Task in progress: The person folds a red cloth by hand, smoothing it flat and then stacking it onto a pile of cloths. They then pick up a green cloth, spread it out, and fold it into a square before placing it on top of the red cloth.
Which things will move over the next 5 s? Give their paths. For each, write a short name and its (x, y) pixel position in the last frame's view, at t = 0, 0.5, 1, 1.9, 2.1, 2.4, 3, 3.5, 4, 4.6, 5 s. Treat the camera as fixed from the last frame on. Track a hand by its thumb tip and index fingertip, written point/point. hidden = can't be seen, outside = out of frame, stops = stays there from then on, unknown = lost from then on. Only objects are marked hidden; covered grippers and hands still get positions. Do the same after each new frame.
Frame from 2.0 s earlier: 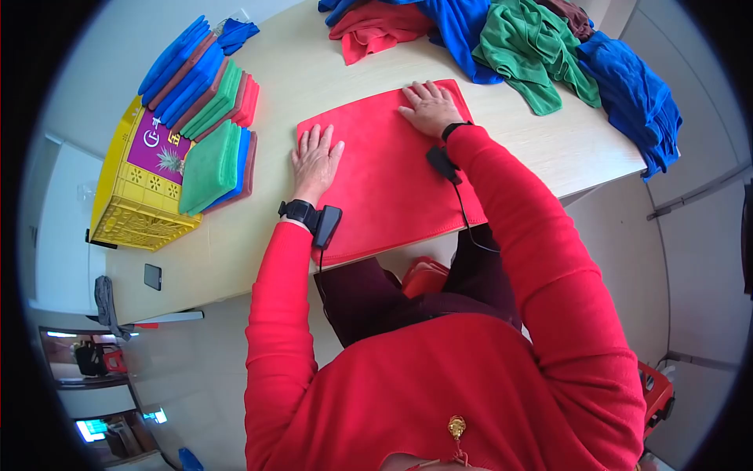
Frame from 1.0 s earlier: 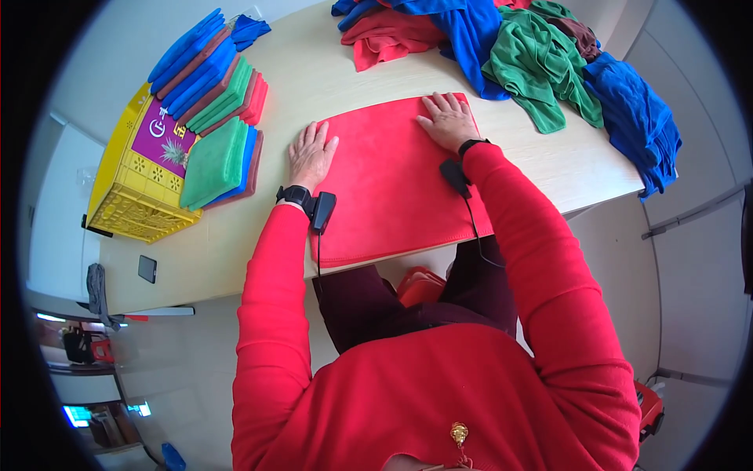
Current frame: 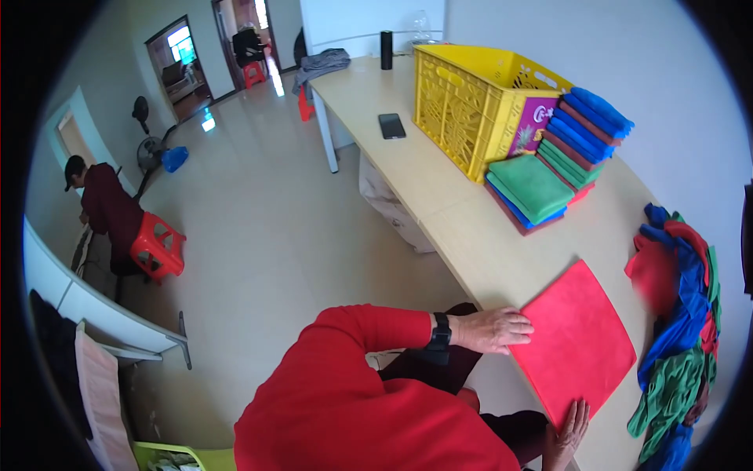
red microfiber cloth: (573, 344) (575, 345) (590, 352) (578, 339) (581, 337) (583, 344) (581, 335) stops
left hand: (504, 357)/(530, 341) (498, 332)/(514, 333) (531, 318)/(538, 312) (549, 288)/(557, 264) (550, 214)/(550, 177) (487, 149)/(486, 129) (537, 292)/(541, 274) (535, 291)/(540, 277) (521, 290)/(532, 279) (523, 293)/(533, 285) (527, 295)/(536, 286)
right hand: (551, 422)/(578, 399) (561, 432)/(573, 408) (584, 429)/(584, 418) (607, 397)/(611, 388) (608, 396)/(615, 387) (603, 401)/(616, 390) (593, 401)/(607, 389) (596, 397)/(609, 387) (596, 391)/(608, 382) (597, 394)/(608, 385) (599, 381)/(613, 373)

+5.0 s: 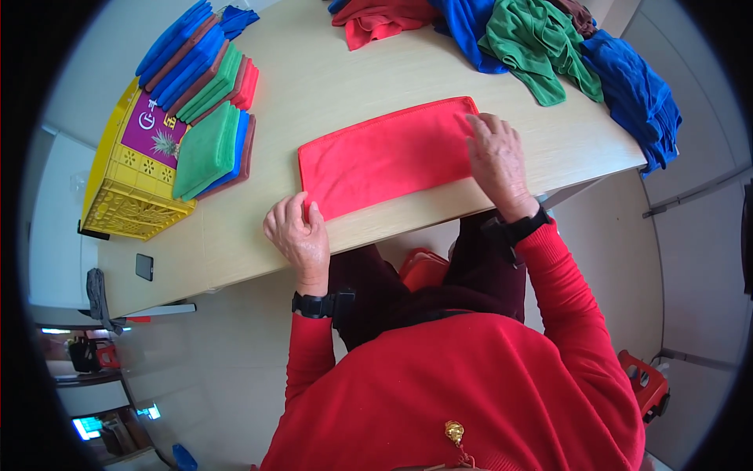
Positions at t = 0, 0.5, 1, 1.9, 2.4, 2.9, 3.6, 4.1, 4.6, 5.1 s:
red microfiber cloth: (388, 155) (400, 149) (397, 154) (396, 180) stops
left hand: (311, 206)/(303, 194) (368, 178)/(353, 148) unknown
right hand: (470, 138)/(470, 115) (385, 171)/(391, 136) (445, 140)/(452, 109) (455, 155)/(464, 122) (375, 193)/(376, 156) (443, 156)/(450, 122) (393, 182)/(393, 144) (429, 181)/(427, 147) (491, 163)/(498, 131) (429, 187)/(427, 153)

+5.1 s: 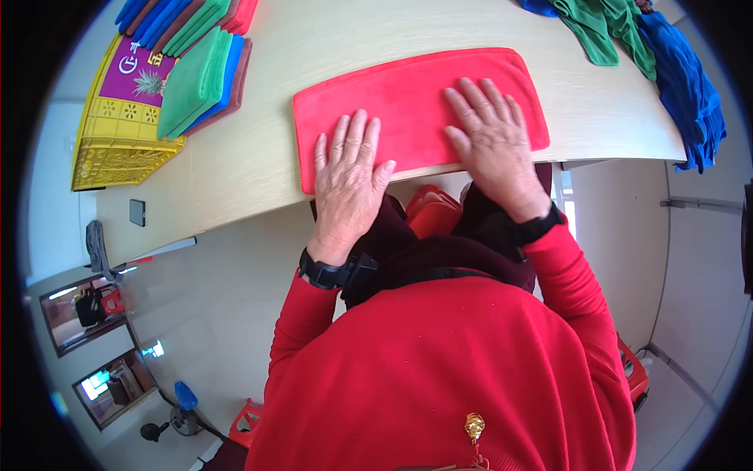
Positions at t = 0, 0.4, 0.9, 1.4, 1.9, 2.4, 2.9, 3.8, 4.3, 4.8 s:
red microfiber cloth: (418, 112) (418, 112) (409, 111) (373, 120) (406, 96) (441, 90) (454, 95) (473, 99) (469, 94) (469, 94)
left hand: (388, 160)/(375, 119) (319, 139)/(291, 128) (316, 128)/(315, 119) (262, 121)/(271, 96) (337, 45)/(338, 43) (451, 73)/(437, 75) (470, 83)/(456, 79) (395, 111)/(388, 79) (414, 130)/(407, 82) (391, 126)/(377, 86)
right hand: (450, 127)/(452, 87) (520, 103)/(533, 74) (403, 106)/(414, 66) (361, 122)/(369, 79) (372, 177)/(364, 140) (398, 200)/(393, 181) (403, 194)/(392, 178) (400, 192)/(388, 161) (374, 124)/(385, 87) unknown

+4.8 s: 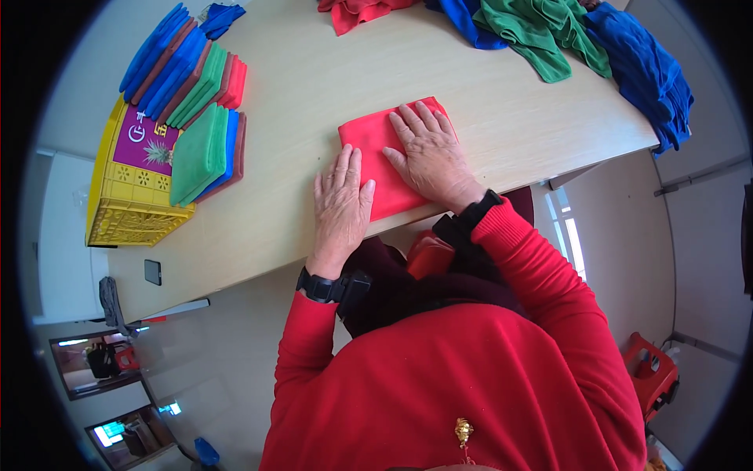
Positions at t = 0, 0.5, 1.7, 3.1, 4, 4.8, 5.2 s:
red microfiber cloth: (394, 159) (394, 159) (381, 168) (378, 166) (365, 173) stops
left hand: (370, 182)/(354, 149) (370, 154)/(352, 124) (393, 237)/(388, 197) (378, 163)/(354, 128) (336, 206)/(329, 174) (371, 220)/(349, 180) (369, 233)/(349, 196)

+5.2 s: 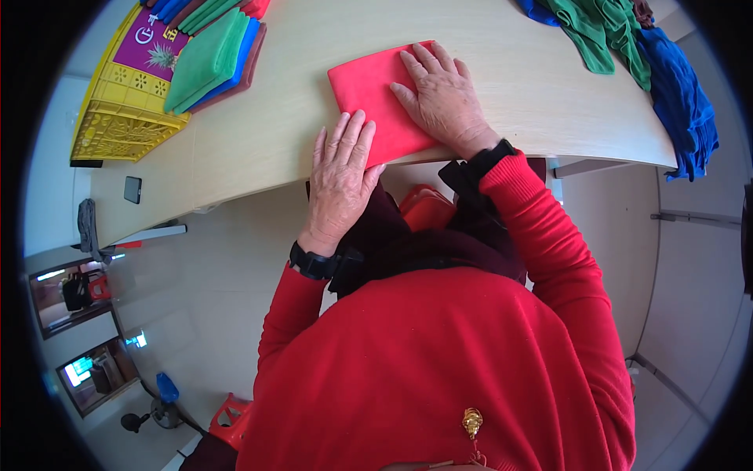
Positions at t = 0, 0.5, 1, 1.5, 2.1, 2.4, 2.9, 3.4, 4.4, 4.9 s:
left hand: (382, 166)/(371, 120) (381, 166)/(369, 125) (384, 165)/(370, 121) (377, 111)/(361, 74) (381, 116)/(363, 78) (387, 141)/(367, 97) (395, 144)/(370, 95) (377, 170)/(379, 120) (414, 105)/(395, 65) (394, 85)/(365, 52)
right hand: (396, 87)/(407, 51) (353, 135)/(360, 92) (430, 95)/(438, 62) (354, 93)/(366, 58) (407, 74)/(424, 43) (340, 125)/(351, 78) (400, 104)/(411, 64) (439, 122)/(450, 89) (399, 105)/(417, 64) (396, 103)/(417, 62)

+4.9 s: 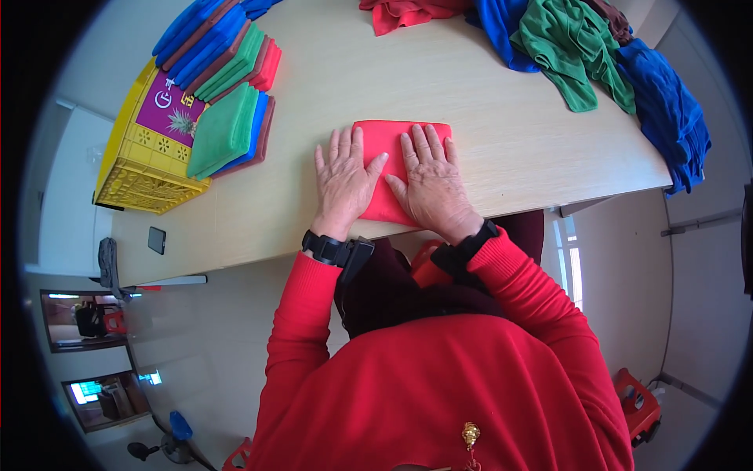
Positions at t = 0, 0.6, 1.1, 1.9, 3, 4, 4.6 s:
right hand: (392, 175)/(408, 133) (395, 175)/(409, 135) (400, 181)/(403, 137) (408, 165)/(406, 129) (409, 162)/(410, 126) (381, 173)/(386, 134) (385, 182)/(389, 147)

